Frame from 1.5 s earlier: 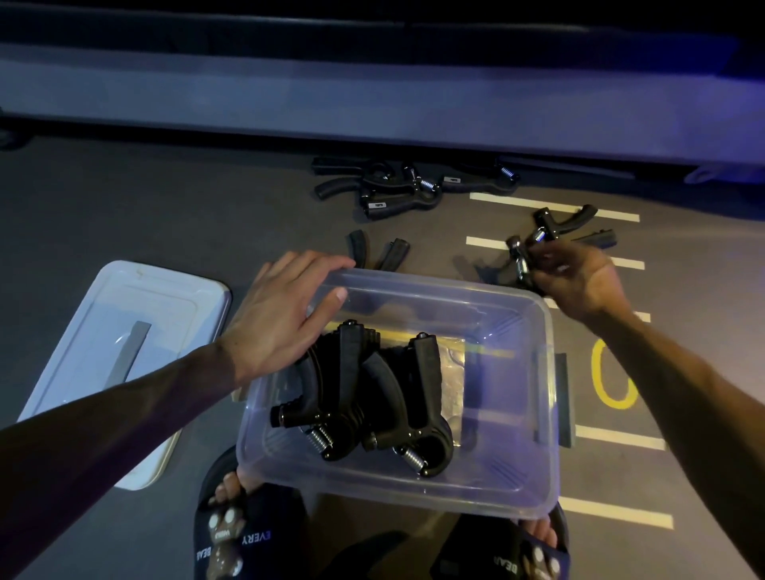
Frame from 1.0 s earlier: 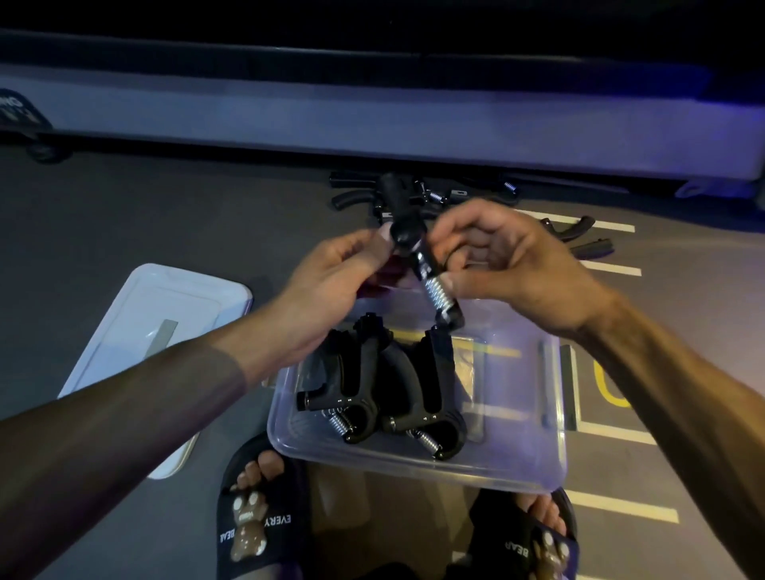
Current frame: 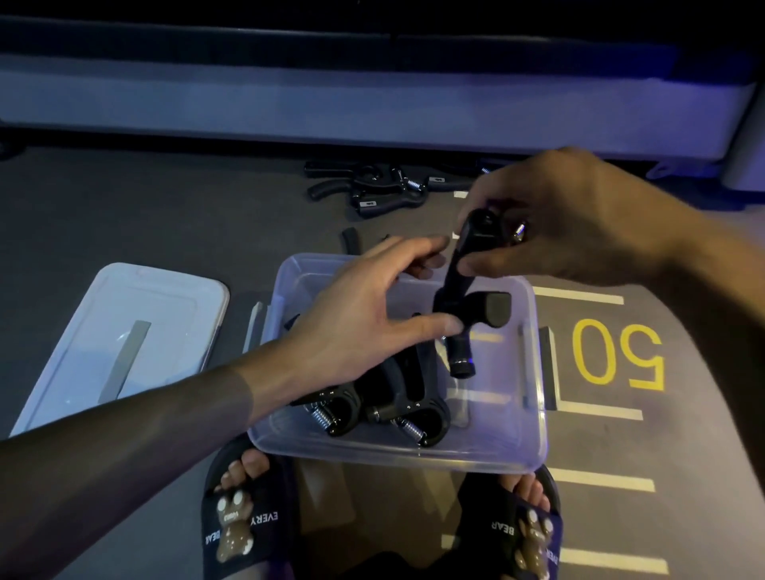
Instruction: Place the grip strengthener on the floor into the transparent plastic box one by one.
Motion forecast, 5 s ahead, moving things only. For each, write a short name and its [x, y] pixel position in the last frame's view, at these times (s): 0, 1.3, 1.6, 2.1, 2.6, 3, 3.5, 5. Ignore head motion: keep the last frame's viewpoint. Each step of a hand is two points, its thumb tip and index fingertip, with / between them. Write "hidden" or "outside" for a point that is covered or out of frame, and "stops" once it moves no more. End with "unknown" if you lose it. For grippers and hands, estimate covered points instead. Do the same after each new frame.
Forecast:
black grip strengthener: [470, 293] [456, 404] stops
black grip strengthener: [355, 244] [355, 244] [355, 244] [355, 244] [362, 257] [417, 256] [461, 193] [468, 397]
left hand: [457, 321]/[441, 246] [349, 307]/[358, 277] stops
right hand: [463, 265]/[470, 239] [462, 404]/[442, 368] [456, 402]/[441, 369] [431, 228]/[425, 230] [383, 257]/[373, 245] [419, 231]/[412, 222] [465, 178]/[462, 133] [446, 384]/[441, 356]

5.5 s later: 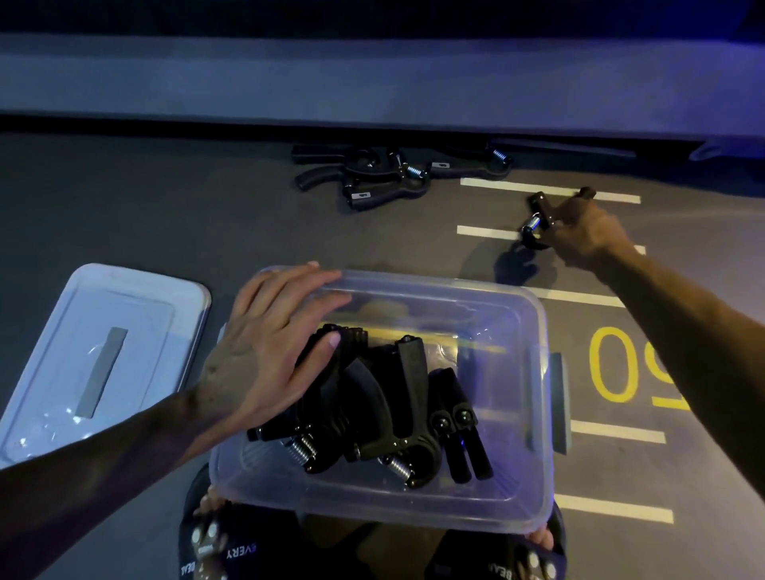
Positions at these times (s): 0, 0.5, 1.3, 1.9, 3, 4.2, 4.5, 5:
black grip strengthener: [550, 221] [557, 224] [551, 290] [537, 311] [494, 422] [489, 428] [489, 426] [500, 425]
left hand: [333, 330]/[341, 296] [334, 331]/[343, 295] [334, 331]/[343, 296] [454, 433]/[444, 394] [485, 421]/[462, 384] [471, 436]/[474, 383] [473, 435]/[472, 379] [484, 423]/[461, 386]
right hand: [542, 230]/[543, 228] [531, 263]/[537, 241] [519, 296]/[553, 249] [551, 361]/[543, 191] [497, 420]/[483, 387] [485, 448]/[478, 394] [477, 454]/[478, 388] [494, 424]/[496, 391]

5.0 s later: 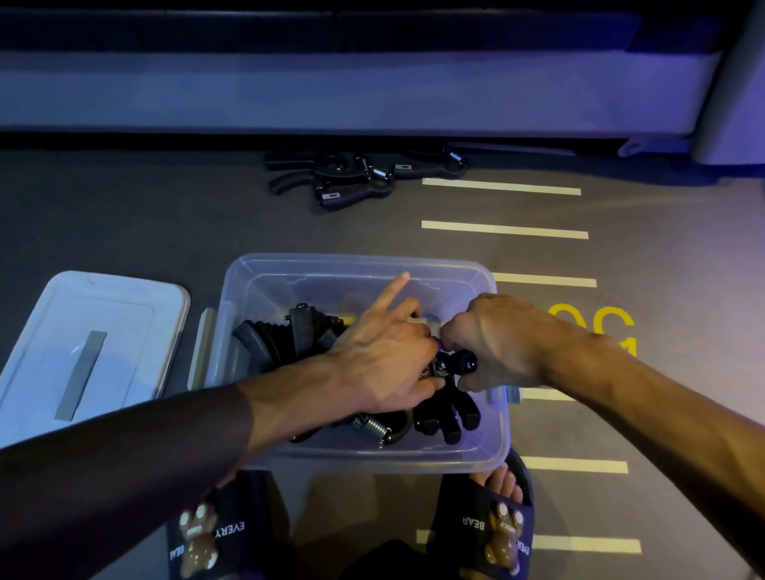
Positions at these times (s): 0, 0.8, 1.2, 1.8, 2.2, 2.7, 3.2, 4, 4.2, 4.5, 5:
black grip strengthener: [355, 188] [355, 188] [355, 188] [355, 188] [355, 188] [338, 183] [336, 185] [257, 255] [268, 278] [279, 291] [288, 301]
left hand: [446, 380]/[427, 354] [438, 373]/[419, 355] [439, 372]/[424, 354] [442, 372]/[430, 353] [396, 308]/[404, 294] [289, 244]/[293, 254] [278, 229]/[289, 249] [189, 221]/[211, 226] [199, 226]/[214, 232] [244, 277]/[245, 268] [261, 295]/[259, 278]
right hand: [454, 379]/[455, 352] [451, 381]/[443, 346] [449, 382]/[442, 340] [449, 379]/[451, 352] [425, 268]/[419, 266] [353, 196]/[341, 193] [333, 209]/[328, 185] [260, 243]/[248, 216] [274, 275]/[269, 255] [283, 294]/[274, 273] [294, 298]/[298, 293]

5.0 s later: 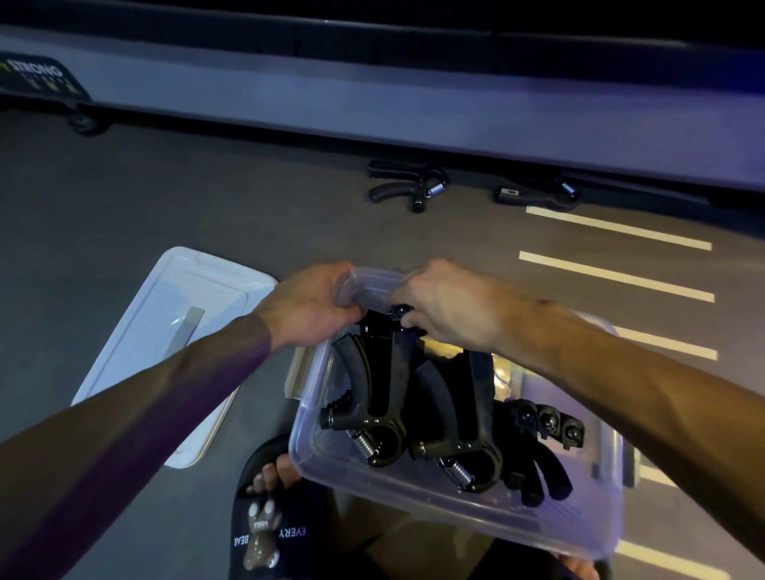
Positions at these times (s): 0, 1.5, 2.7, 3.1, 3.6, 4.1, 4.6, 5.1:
black grip strengthener: [410, 184] [411, 182] [482, 224] [489, 277] [458, 328] [463, 336] stops
left hand: [363, 309]/[363, 291] [395, 270]/[400, 278] [398, 272]/[395, 273] [425, 282]/[417, 234] [443, 348]/[438, 322] [461, 344]/[460, 319] [466, 331]/[460, 316] [439, 315]/[457, 317]
right hand: [400, 322]/[401, 315] [427, 220]/[407, 201] [484, 229]/[507, 214] [513, 297]/[519, 281] [486, 336]/[496, 326] [476, 337]/[485, 332] [472, 334]/[475, 315] [471, 314]/[466, 296]

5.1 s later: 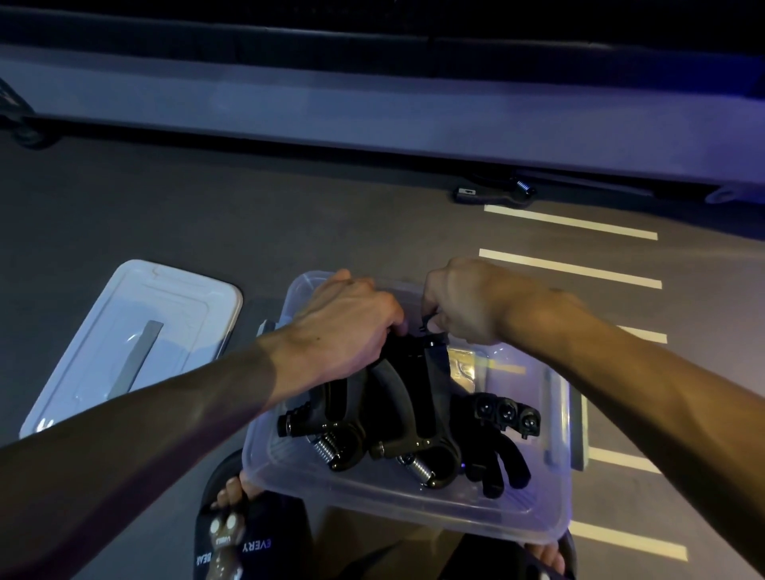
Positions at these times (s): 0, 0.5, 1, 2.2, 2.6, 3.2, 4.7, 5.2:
black grip strengthener: [495, 190] [495, 190] [495, 190] [495, 190] [489, 193] [487, 238] [485, 376] [506, 386]
left hand: [392, 315]/[411, 316] [380, 319]/[405, 320] [389, 309]/[395, 318] [377, 256]/[387, 262] [373, 250]/[384, 257] [378, 294]/[390, 289] [447, 389]/[448, 377] [437, 380]/[443, 369]
right hand: [422, 312]/[418, 295] [421, 327]/[423, 304] [418, 332]/[431, 319] [464, 233]/[462, 227] [467, 229]/[465, 193] [484, 240]/[493, 216] [525, 388]/[500, 371] [472, 371]/[478, 357]

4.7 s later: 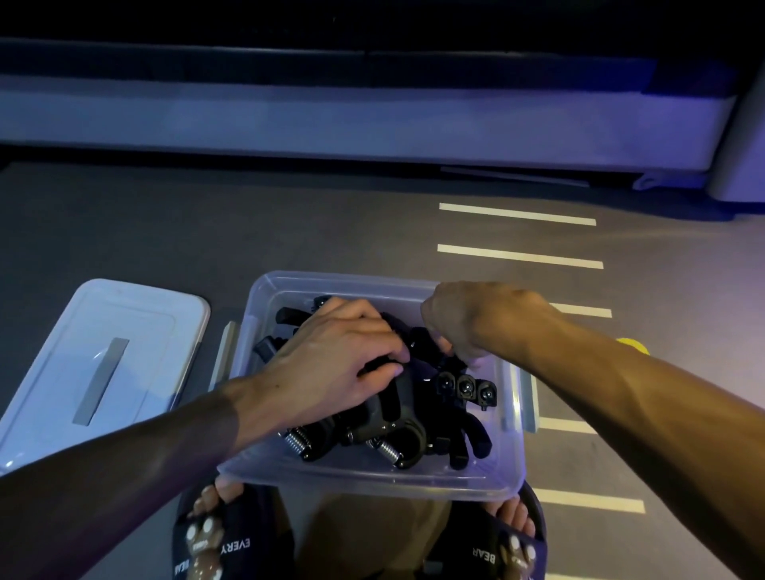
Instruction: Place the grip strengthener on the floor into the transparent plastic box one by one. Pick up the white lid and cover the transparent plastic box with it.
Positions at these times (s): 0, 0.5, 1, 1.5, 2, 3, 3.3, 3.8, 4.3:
black grip strengthener: [436, 350] [456, 358] [456, 368] [431, 284] stops
transparent plastic box: [377, 385] [377, 385] [377, 385] [375, 390] [383, 325] [373, 298] stops
white lid with gray handle: [102, 380] [102, 380] [102, 380] [102, 380] [102, 380] [102, 380] [124, 398] [117, 393] [255, 257]
left hand: [403, 367]/[406, 357] [394, 360]/[401, 350] [372, 357]/[379, 340] [368, 507]/[399, 386] [372, 423]/[393, 316] [126, 397]/[104, 369] [123, 399]/[112, 377] [126, 388]/[108, 370] [230, 277]/[248, 234]
right hand: [477, 361]/[456, 349] [430, 351]/[437, 340] [430, 356]/[424, 344] [421, 341]/[426, 335] [414, 269]/[413, 267] [288, 371]/[289, 357] [276, 364]/[287, 361] [269, 384]/[288, 363] [401, 142]/[404, 139]

